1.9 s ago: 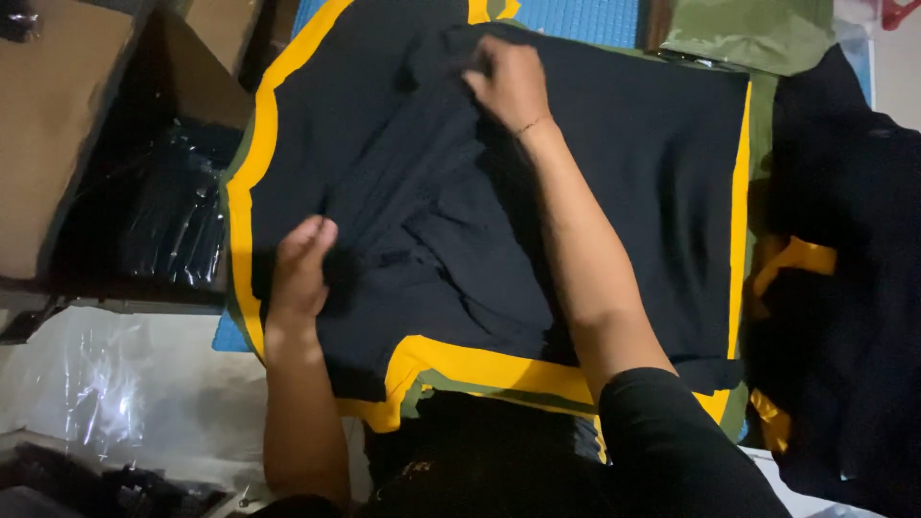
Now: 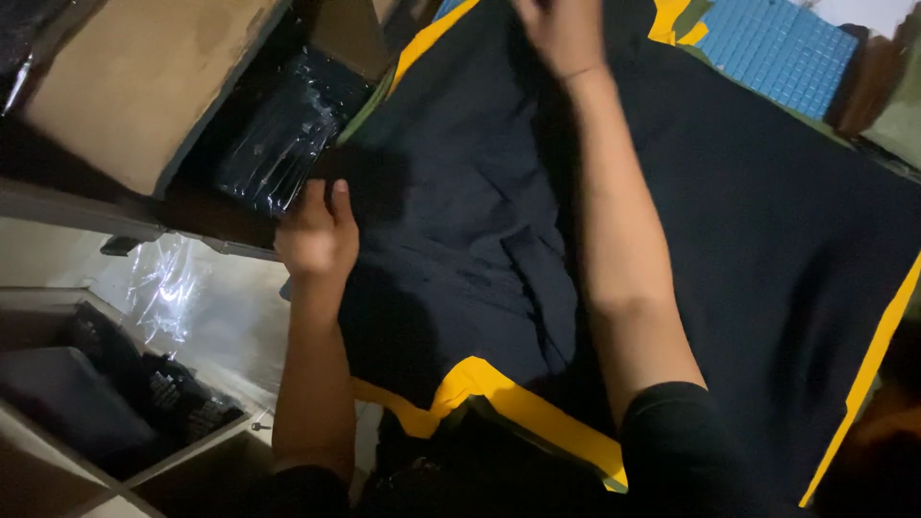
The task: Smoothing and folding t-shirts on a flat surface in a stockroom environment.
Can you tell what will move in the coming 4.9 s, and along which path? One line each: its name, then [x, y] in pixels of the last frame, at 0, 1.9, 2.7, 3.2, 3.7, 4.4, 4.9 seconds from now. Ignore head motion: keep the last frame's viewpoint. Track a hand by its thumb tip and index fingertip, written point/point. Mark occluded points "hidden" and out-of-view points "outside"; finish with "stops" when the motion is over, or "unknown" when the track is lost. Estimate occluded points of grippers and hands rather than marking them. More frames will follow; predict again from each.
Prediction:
black t-shirt: [554, 237] [579, 212] [580, 215] [591, 218] [598, 216] [626, 216] [623, 245]
left hand: [339, 187]/[328, 190] [433, 5]/[423, 25] [420, 14]/[407, 28] [425, 6]/[417, 21] [426, 6]/[420, 11] [481, 35]/[467, 25] [516, 300]/[500, 267]

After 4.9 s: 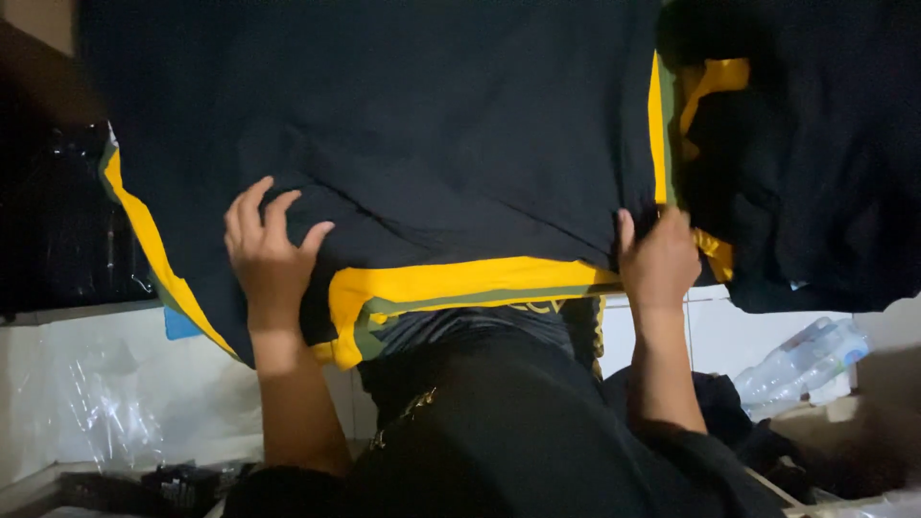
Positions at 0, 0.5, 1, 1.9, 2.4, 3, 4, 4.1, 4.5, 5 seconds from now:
black t-shirt: [389, 115] [400, 137] [372, 156] [356, 164] [368, 164] [366, 164] [384, 148] [386, 149] [396, 126] [390, 119]
left hand: [333, 219]/[300, 202] [206, 262]/[209, 254] [176, 273]/[182, 267] [139, 266]/[141, 260] [200, 308]/[183, 308] [191, 334]/[200, 346] [200, 316]/[187, 314] [205, 322]/[199, 313] [223, 350]/[215, 323] [212, 357]/[205, 340]
right hand: [621, 211]/[660, 216] [709, 225]/[732, 229] [434, 270]/[433, 242] [288, 410]/[259, 408] [314, 336]/[301, 333] [301, 380]/[305, 368] [625, 262]/[603, 226] [641, 268]/[636, 224] [689, 281]/[660, 244] [714, 271]/[685, 248]

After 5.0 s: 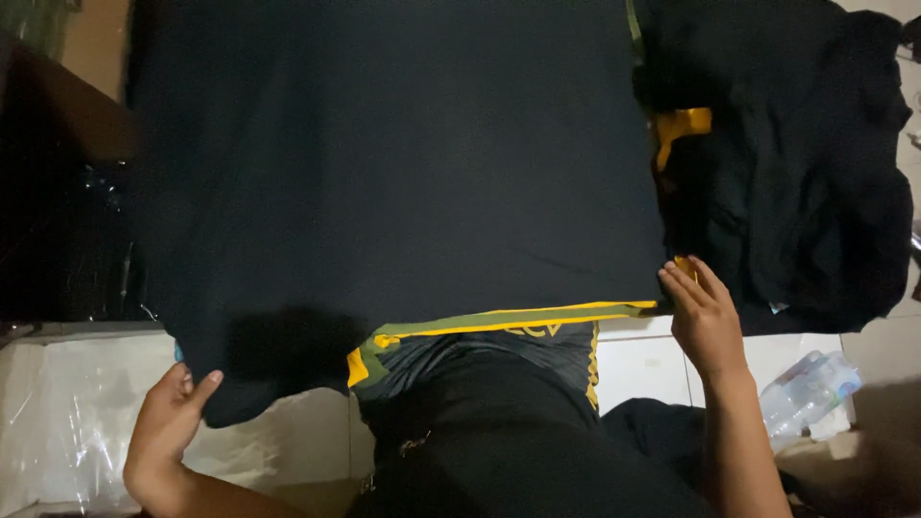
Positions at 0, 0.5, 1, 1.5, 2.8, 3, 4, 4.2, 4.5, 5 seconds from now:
black t-shirt: [396, 151] [388, 159] [393, 156] [400, 147] [420, 143] stops
black t-shirt: [784, 165] [784, 165] [784, 165] [784, 165] [784, 165] [784, 165] [768, 176] [776, 177] [869, 221] [758, 180]
left hand: [213, 371]/[208, 356] [335, 139]/[312, 98] [241, 78]/[204, 51] [360, 29]/outside [420, 209]/[429, 157] [511, 230]/[534, 178] [645, 336]/[673, 318] [716, 267]/[729, 258] [752, 223]/[785, 210] [790, 190]/[800, 197]
right hand: [692, 295]/[663, 273] [444, 148]/[441, 94] [545, 9]/outside [488, 23]/outside [630, 258]/[637, 233] [728, 263]/[740, 251] [785, 270]/[821, 258] [876, 281]/[873, 273] outside [875, 211]/[888, 201]

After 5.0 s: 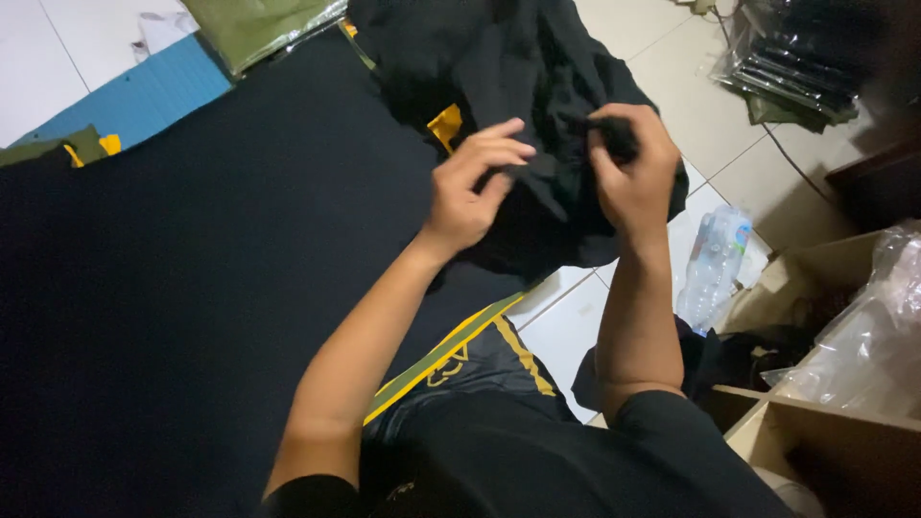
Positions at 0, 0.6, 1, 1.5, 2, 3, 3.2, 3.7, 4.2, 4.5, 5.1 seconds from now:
black t-shirt: [540, 129] [331, 190] [335, 194] [300, 202] [310, 175] [299, 188] [292, 186] [270, 191] [251, 242] [245, 246] [284, 252]
black t-shirt: hidden hidden hidden [507, 115] [507, 115] [543, 75] [543, 58] stops
left hand: [509, 164]/[517, 167] [132, 196]/[136, 194] [248, 276]/[211, 254] [85, 299]/[63, 290] [165, 287]/[136, 263] [154, 289]/[62, 290] [176, 282]/[134, 296] [161, 317]/[152, 308] [35, 362]/[33, 338] outside [140, 349]/[133, 338]
right hand: [591, 135]/[592, 123] [263, 383]/[235, 314] [322, 149]/[328, 123] [364, 149]/[363, 132] [388, 189]/[356, 158] [569, 57]/[590, 20] [346, 136]/[322, 88] [324, 161]/[316, 159] [325, 191]/[311, 147] [328, 151]/[335, 147] [361, 167]/[383, 159]

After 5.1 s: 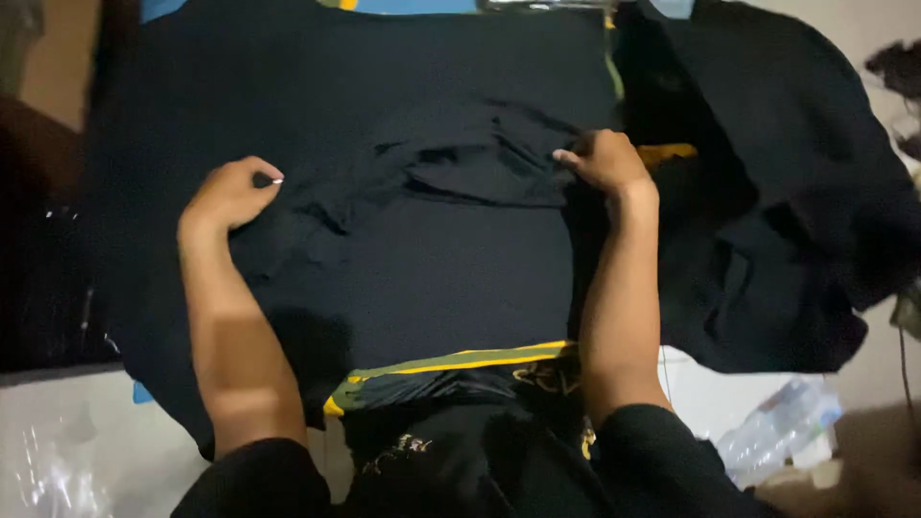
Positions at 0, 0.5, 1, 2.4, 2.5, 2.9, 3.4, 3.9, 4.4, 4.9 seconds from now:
black t-shirt: [410, 173] [360, 179] [359, 171] [406, 162] [410, 161] [417, 163] [417, 140] [414, 158] [415, 150] [415, 164]
left hand: [278, 185]/[275, 172] [109, 116]/[114, 94] [219, 181]/[176, 128] [249, 162]/[246, 147] [237, 135]/[224, 94] [356, 197]/[370, 155] [315, 162]/[325, 144] [313, 148]/[337, 159] [387, 206]/[386, 158] [359, 147]/[344, 115]
right hand: [554, 147]/[573, 150] [500, 151]/[503, 134] [457, 191]/[461, 143] [517, 177]/[511, 179] [509, 188]/[499, 171] [504, 172]/[489, 139] [547, 105]/[544, 84] [486, 157]/[502, 101] [452, 195]/[434, 165] [436, 249]/[445, 246]

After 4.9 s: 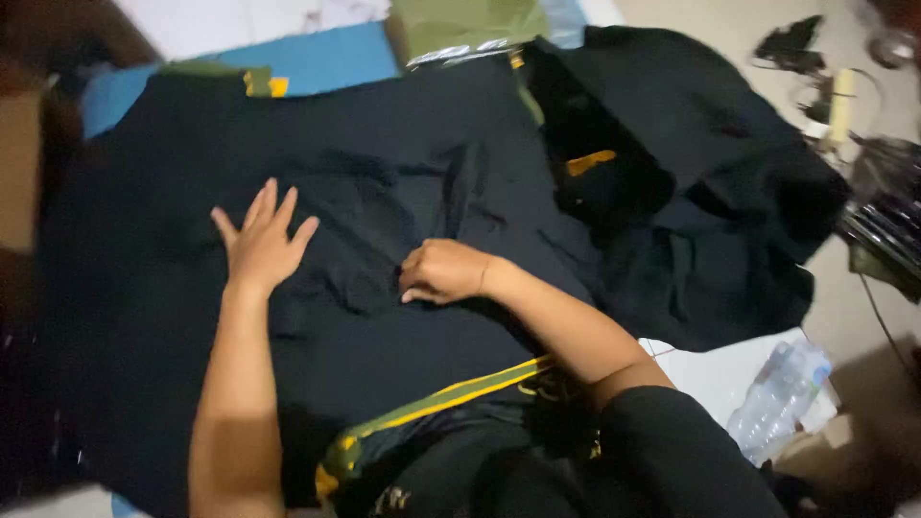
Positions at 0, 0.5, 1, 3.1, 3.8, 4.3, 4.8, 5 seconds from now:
black t-shirt: [367, 223] [355, 242] [352, 246] [283, 276] [323, 261] [320, 257] [320, 258] [327, 243]
left hand: [310, 218]/[292, 192] [323, 256]/[304, 218] [320, 277]/[294, 287] [71, 387]/[61, 400] [112, 188]/[71, 179] [107, 185]/[92, 189] [101, 192]/[77, 191] [93, 189]/[82, 191]
right hand: [401, 298]/[410, 294] [414, 308]/[446, 296] [435, 331]/[436, 314] unknown

